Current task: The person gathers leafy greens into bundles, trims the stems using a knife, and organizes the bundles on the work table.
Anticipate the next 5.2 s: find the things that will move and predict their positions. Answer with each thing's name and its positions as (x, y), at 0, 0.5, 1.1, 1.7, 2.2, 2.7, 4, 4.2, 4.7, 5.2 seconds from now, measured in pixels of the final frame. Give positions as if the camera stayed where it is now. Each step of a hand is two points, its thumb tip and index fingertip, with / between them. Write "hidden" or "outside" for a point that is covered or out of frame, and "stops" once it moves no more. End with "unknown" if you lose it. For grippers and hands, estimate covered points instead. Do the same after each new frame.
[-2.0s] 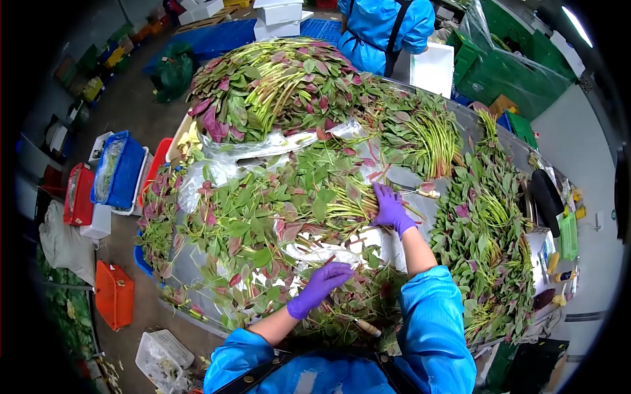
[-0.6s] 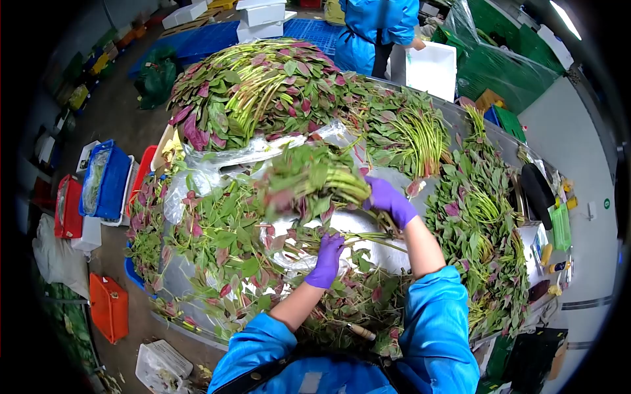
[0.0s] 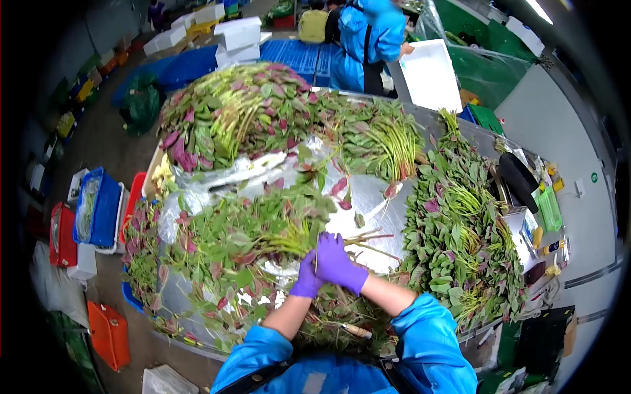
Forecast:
large bunch of red-green amaranth: (291, 234) (275, 265) (301, 319) (293, 337) (276, 334) (278, 340) (278, 340) (273, 341) (281, 335) (239, 358)
left hand: (313, 250)/(324, 240) (290, 301)/(306, 277) (306, 330)/(320, 317) (306, 359)/(320, 347) (303, 351)/(308, 343) (303, 355)/(311, 348) (309, 376)/(300, 361) (303, 366)/(300, 355) (305, 356)/(329, 343) (229, 344)/(217, 329)
right hand: (316, 262)/(319, 242) (319, 346)/(299, 317) (323, 357)/(309, 358) (305, 381)/(296, 374) (302, 371)/(299, 371) (306, 372)/(305, 371) (322, 369)/(310, 361) (320, 370)/(309, 362) (316, 373)/(307, 353) (381, 291)/(385, 281)

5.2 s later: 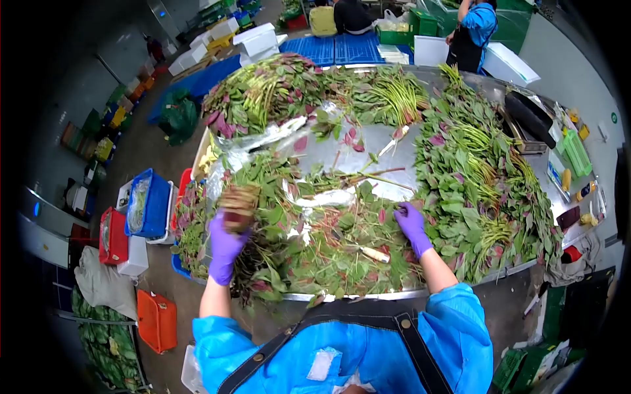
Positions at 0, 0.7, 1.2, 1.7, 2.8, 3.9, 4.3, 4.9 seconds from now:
large bunch of red-green amaranth: (251, 241) (241, 233) (270, 248) (278, 246) (267, 271) (285, 270) (286, 269) (259, 262)
few loose amaranth stalks: (350, 177) (350, 177) (340, 174) (331, 170) (344, 232) hidden hidden hidden
left hand: (245, 226)/(237, 211) (224, 222)/(220, 210) (263, 244)/(249, 223) (272, 242)/(264, 220) (280, 273)/(277, 249) (314, 283)/(322, 265) (312, 280)/(323, 261) (261, 246)/(253, 223)
right hand: (393, 212)/(398, 205) (388, 189)/(388, 177) (383, 166)/(382, 161) (358, 177)/(353, 167) (349, 269)/(344, 277) (320, 263)/(317, 276) (332, 250)/(325, 268) (380, 246)/(378, 238)

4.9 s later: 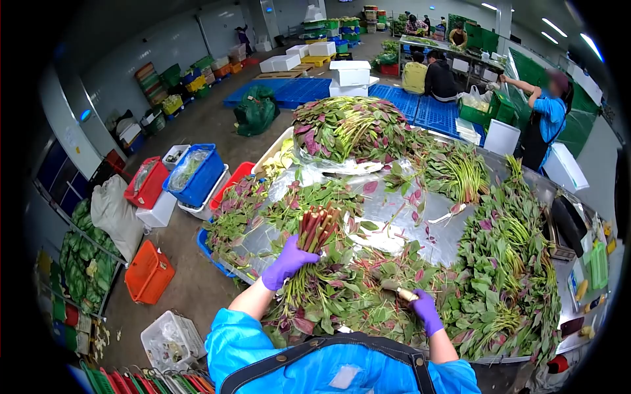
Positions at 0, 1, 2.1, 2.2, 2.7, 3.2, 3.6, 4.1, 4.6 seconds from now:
large bunch of red-green amaranth: (311, 271) (332, 285) (324, 283) (327, 283) (322, 283) (333, 278) (345, 255) (349, 265) (343, 274)
knife with pale wooden handle: (394, 289) (360, 257) (368, 256) (366, 256) (375, 259) (415, 266) (420, 271) stops
left hand: (320, 258)/(320, 236) (352, 279)/(358, 261) (345, 276)/(346, 261) (347, 279)/(346, 263) (345, 273)/(355, 251) (333, 274)/(347, 251) (350, 298)/(362, 293) (351, 300)/(362, 279) (350, 292)/(359, 297)
right hand: (409, 299)/(409, 293) (363, 267)/(374, 261) (372, 264)/(379, 260) (367, 264)/(378, 261) (375, 269)/(383, 263) (412, 273)/(419, 272) (362, 291)/(346, 293) (350, 306)/(345, 303) (351, 300)/(343, 302)

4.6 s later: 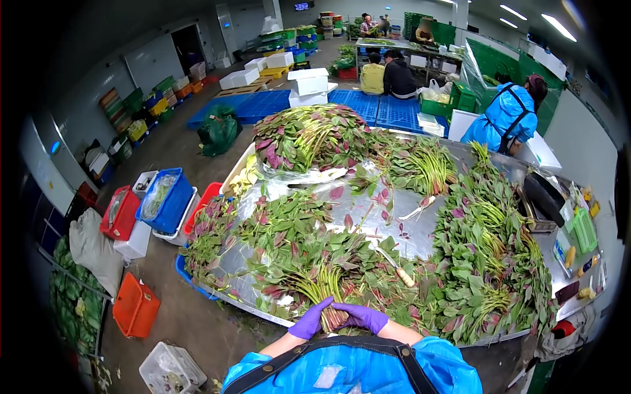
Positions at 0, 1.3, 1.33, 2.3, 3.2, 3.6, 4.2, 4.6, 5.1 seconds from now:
large bunch of red-green amaranth: (320, 283) (356, 261) (359, 259) (336, 281) (300, 244) (296, 261) (330, 282) (340, 280) (336, 308)
small bunch of red-green amaranth: hidden (259, 258) (257, 256) (251, 275) stops
left hand: (330, 299)/(340, 302) (267, 283)/(271, 281) (265, 282)/(268, 280) (339, 304)/(346, 305) (308, 281)/(310, 277) (307, 279)/(310, 278) (339, 299)/(347, 304) (351, 305)/(356, 302) (338, 319)/(356, 287)
right hand: (333, 307)/(326, 310) (379, 299)/(373, 293) (383, 297)/(376, 291) (342, 319)/(337, 316) (383, 274)/(379, 277) (367, 270)/(364, 274) (335, 313)/(331, 307) (347, 315)/(345, 309) (377, 330)/(361, 320)

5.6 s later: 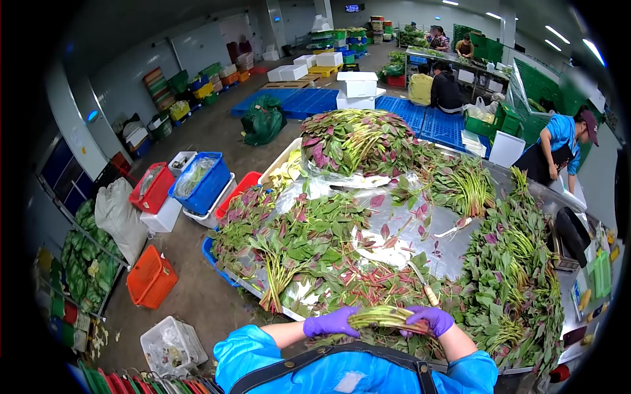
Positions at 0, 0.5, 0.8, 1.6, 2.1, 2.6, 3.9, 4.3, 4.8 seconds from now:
large bunch of red-green amaranth: (360, 318) (323, 296) (328, 289) (332, 290) (334, 296) (334, 297) (369, 291) (363, 293) (360, 290)
left hand: (359, 335)/(370, 311) (322, 302)/(328, 303) (330, 303)/(336, 295) (332, 301)/(338, 286) (330, 307)/(346, 291) (327, 306)/(346, 289) (357, 309)/(373, 313) (360, 315)/(368, 313) (367, 319)/(372, 316)
right hand: (411, 321)/(395, 318) (420, 295)/(409, 294) (383, 301)/(380, 290) (409, 279)/(420, 268) (411, 285)/(413, 279) (413, 286)/(415, 279) (364, 321)/(356, 319) (368, 323)/(361, 321) (367, 292)/(378, 290)

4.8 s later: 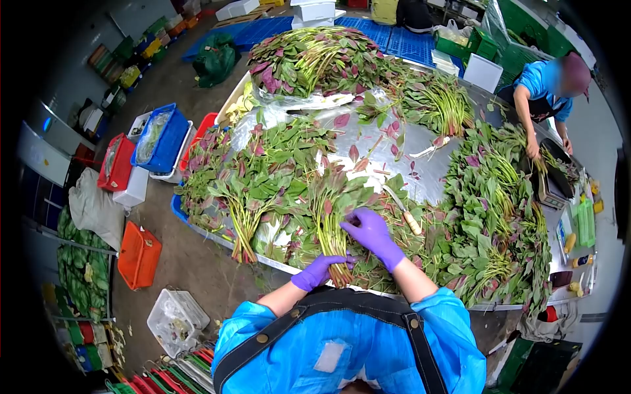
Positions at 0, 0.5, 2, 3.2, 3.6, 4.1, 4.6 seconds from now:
large bunch of red-green amaranth: (332, 225) (335, 222) (434, 111) (429, 103) stops
small bunch of red-green amaranth: (246, 218) (246, 218) (246, 218) (246, 218) (240, 212) (290, 212) (322, 227)
left hand: (345, 258)/(350, 253) (346, 258)/(348, 251) (399, 251)/(395, 238) (297, 246)/(280, 227) (251, 240)/(232, 230) (302, 240)/(305, 233) (319, 251)/(331, 248)
right hand: (340, 228)/(352, 224) (364, 271)/(363, 267) (456, 138)/(460, 124) (435, 179)/(425, 158) (402, 239)/(396, 221) (311, 247)/(305, 241) (338, 256)/(332, 255)

